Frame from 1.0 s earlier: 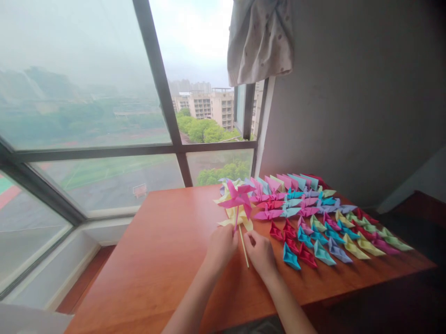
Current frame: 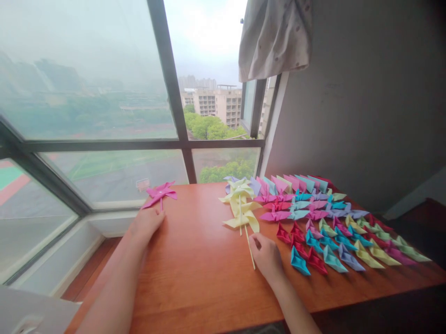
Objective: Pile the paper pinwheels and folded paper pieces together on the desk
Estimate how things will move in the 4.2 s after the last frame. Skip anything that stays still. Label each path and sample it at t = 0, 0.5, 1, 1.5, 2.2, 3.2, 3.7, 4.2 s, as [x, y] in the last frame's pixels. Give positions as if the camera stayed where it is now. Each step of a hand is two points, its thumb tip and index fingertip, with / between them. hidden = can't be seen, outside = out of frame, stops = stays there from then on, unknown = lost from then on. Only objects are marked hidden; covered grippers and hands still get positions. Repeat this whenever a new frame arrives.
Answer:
pale green paper pinwheel: [239, 188] [239, 188] [239, 189] [201, 174] [180, 189] stops
yellow paper pinwheel: [242, 218] [242, 218] [242, 218] [242, 218] [242, 218] [244, 213] [162, 200] [144, 216]
left hand: [165, 210]/[161, 213] [223, 215]/[219, 210] [242, 215]/[239, 209] [200, 208]/[198, 213] [215, 229]/[213, 236] [243, 245]/[241, 250] [173, 230]/[170, 239] [170, 234]/[168, 244]

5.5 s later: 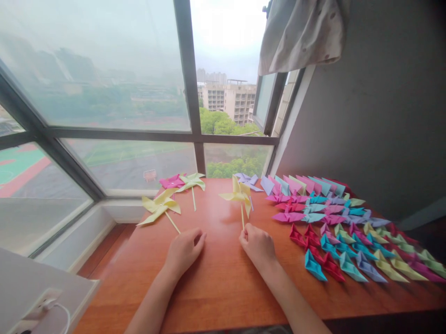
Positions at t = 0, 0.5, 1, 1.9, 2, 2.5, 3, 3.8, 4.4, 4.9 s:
yellow paper pinwheel: [239, 193] [212, 180] stops
lavender paper pinwheel: [248, 181] [248, 181] [247, 182] [146, 239] stops
left hand: [204, 235]/[200, 245] [203, 236]/[200, 246] [204, 237]/[200, 245] [213, 277]/[210, 289] [213, 275]/[209, 287] [222, 265]/[219, 274] [223, 263]/[219, 273] [309, 299]/[306, 247] [324, 290]/[318, 240] [327, 292]/[318, 236]
right hand: [246, 232]/[246, 236] [218, 204]/[220, 203] [253, 205]/[255, 203] [195, 243]/[197, 239] [204, 241]/[204, 239] [259, 250]/[252, 251] [262, 251]/[255, 247] [358, 254]/[355, 238] [342, 256]/[336, 240] [347, 242]/[338, 230]

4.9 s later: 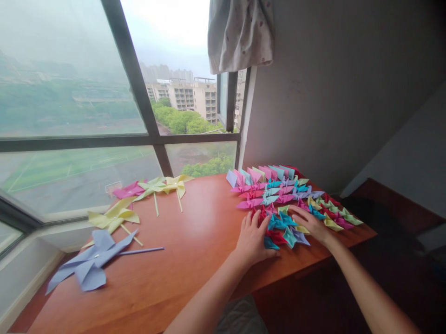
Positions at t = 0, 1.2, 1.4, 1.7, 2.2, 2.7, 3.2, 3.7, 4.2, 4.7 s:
bunch of folded paper boats: [282, 228] [225, 227] [188, 212] [169, 212] stops
teal paper boat: [289, 238] [190, 264] [190, 264] [190, 264] [190, 264] [199, 259] [181, 253] [179, 253] [166, 248] [153, 244]
red and pink paper boats: hidden hidden [241, 216] [241, 216] [241, 216] [244, 214] [240, 213] [239, 213] [230, 215] [184, 194]
left hand: [279, 262]/[271, 217] [219, 232]/[219, 212] [185, 216]/[185, 201] [151, 209]/[150, 200] [199, 257]/[200, 238] [202, 263]/[203, 244] [179, 258]/[187, 248] [176, 256]/[185, 248] [161, 242]/[166, 233] [181, 245]/[190, 237]
right hand: [292, 217]/[288, 208] [232, 216]/[235, 210] [195, 206]/[195, 199] [184, 204]/[181, 195] [248, 213]/[245, 205] [251, 219]/[251, 210] [241, 217]/[240, 209] [239, 217]/[238, 211] [229, 217]/[228, 216] [194, 195]/[197, 187]

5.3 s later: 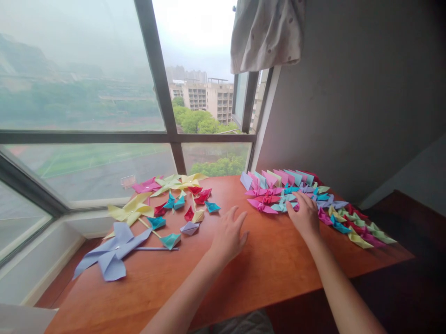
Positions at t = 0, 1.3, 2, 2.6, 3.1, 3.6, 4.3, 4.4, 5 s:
bunch of pink, red and blue paper cranes: [270, 202] [272, 197] [270, 198] [259, 196] [187, 184] [171, 202] stops
bunch of yellow, green, pink and blue paper boats: [360, 231] [360, 231] [360, 231] [360, 231] [360, 231] [360, 231] [360, 231] [360, 231] [333, 240]
left hand: [245, 232]/[246, 213] [268, 200]/[264, 193] [266, 201]/[263, 193] [252, 200]/[250, 191] [177, 188]/[181, 182] [173, 212]/[176, 206] [271, 232]/[275, 217] [285, 233]/[286, 215] [345, 262]/[332, 226]
right hand: [287, 202]/[290, 194] [275, 192]/[275, 189] [278, 190]/[276, 194] [269, 190]/[267, 196] [197, 176]/[201, 170] [231, 193]/[232, 188] [374, 226]/[373, 221] [375, 225]/[374, 220] [336, 233]/[331, 228]

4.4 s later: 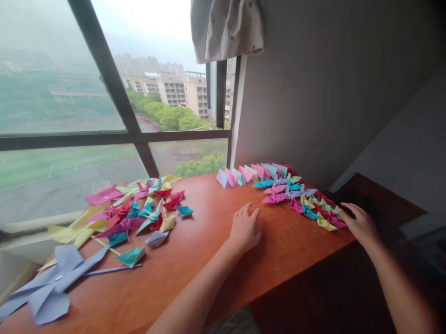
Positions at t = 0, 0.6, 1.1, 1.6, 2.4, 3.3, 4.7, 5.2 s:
bunch of yellow, green, pink and blue paper boats: [323, 213] [304, 230] [245, 229] [150, 236] [147, 259] stops
pink paper cranes: [275, 198] [275, 198] [275, 198] [275, 198] [275, 196] [232, 203] [176, 200] [176, 200]
left hand: [259, 230]/[260, 211] [314, 250]/[302, 217] [244, 255]/[251, 231] [150, 259]/[153, 244] [263, 221]/[263, 203] [225, 212]/[231, 203] [265, 206]/[264, 191] [272, 197]/[270, 183]
right hand: [339, 210]/[338, 206] [307, 223]/[303, 218] [248, 233]/[246, 224] [191, 220]/[191, 211] [280, 197]/[284, 194] [235, 199]/[230, 201] [286, 189]/[291, 183] [280, 188]/[283, 183]

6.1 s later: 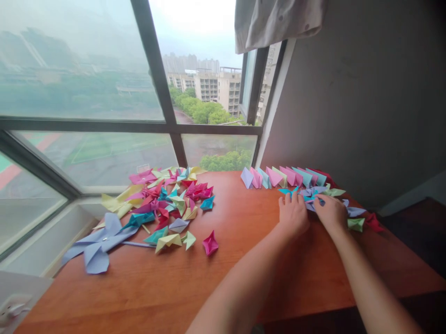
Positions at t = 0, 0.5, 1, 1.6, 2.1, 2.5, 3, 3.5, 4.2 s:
bunch of blue and lavender paper cranes: [305, 197] [274, 192] [213, 178] [211, 185] stops
bunch of lavender crane and yellow, green, red boats: [357, 219] [357, 219] [357, 219] [357, 219] [357, 219] [350, 216] [341, 216] [294, 222] [201, 217]
left hand: [304, 212]/[302, 198] [277, 217]/[273, 195] [204, 193]/[206, 176] [220, 238]/[226, 230] [249, 280]/[258, 274] [259, 278]/[270, 276] [257, 276]/[268, 275] [256, 273]/[262, 247] [226, 266]/[236, 256]
right hand: [318, 199]/[314, 196] [285, 196]/[281, 193] [215, 178]/[213, 174] [246, 200]/[244, 197] [367, 230]/[365, 223] [381, 220]/[376, 218] [344, 212]/[341, 211] [297, 215]/[293, 213] [279, 203]/[277, 200]

